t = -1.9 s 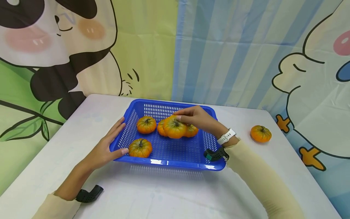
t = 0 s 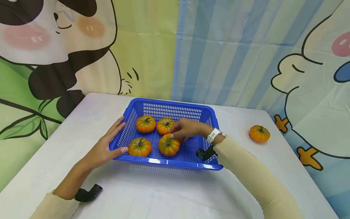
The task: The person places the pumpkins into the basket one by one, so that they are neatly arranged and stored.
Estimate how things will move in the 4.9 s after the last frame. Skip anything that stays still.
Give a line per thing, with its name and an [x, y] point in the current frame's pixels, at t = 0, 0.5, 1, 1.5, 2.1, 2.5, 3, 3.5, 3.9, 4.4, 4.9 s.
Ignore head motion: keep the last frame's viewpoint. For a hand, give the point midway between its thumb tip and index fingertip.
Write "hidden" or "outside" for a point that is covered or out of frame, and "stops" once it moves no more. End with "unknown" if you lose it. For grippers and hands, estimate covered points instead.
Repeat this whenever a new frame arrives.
small orange pumpkin: [169, 145] [165, 149] stops
right hand: [168, 137] [169, 139] [168, 142] [171, 136] [176, 128] [180, 123] [190, 117] [204, 116] [218, 115] [238, 114] [247, 117]

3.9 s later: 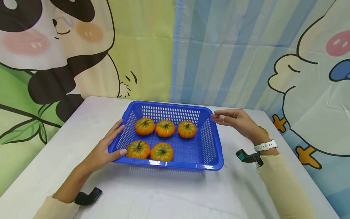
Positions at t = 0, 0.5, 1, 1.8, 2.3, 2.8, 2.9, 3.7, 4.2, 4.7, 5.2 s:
small orange pumpkin: [263, 131] [263, 131] [263, 131] [263, 131] [263, 131] [263, 131] [257, 133] [253, 133] [251, 130] [247, 126] [236, 120]
right hand: [216, 116] [236, 114] [245, 117] [270, 121] [274, 126] [267, 131] [267, 130] [258, 130] [257, 127] [253, 123] [243, 116]

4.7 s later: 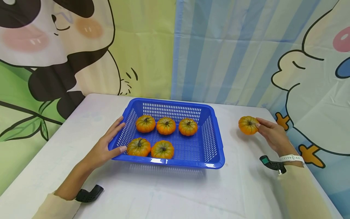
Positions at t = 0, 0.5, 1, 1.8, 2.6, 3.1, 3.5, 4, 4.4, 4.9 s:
small orange pumpkin: [249, 125] [238, 119] [231, 118] [217, 121] [201, 136] [194, 140] [192, 139] [188, 145] [188, 149] [186, 150]
right hand: [255, 121] [245, 114] [237, 112] [222, 114] [203, 127] [195, 129] [192, 129] [185, 135] [183, 141] [181, 142]

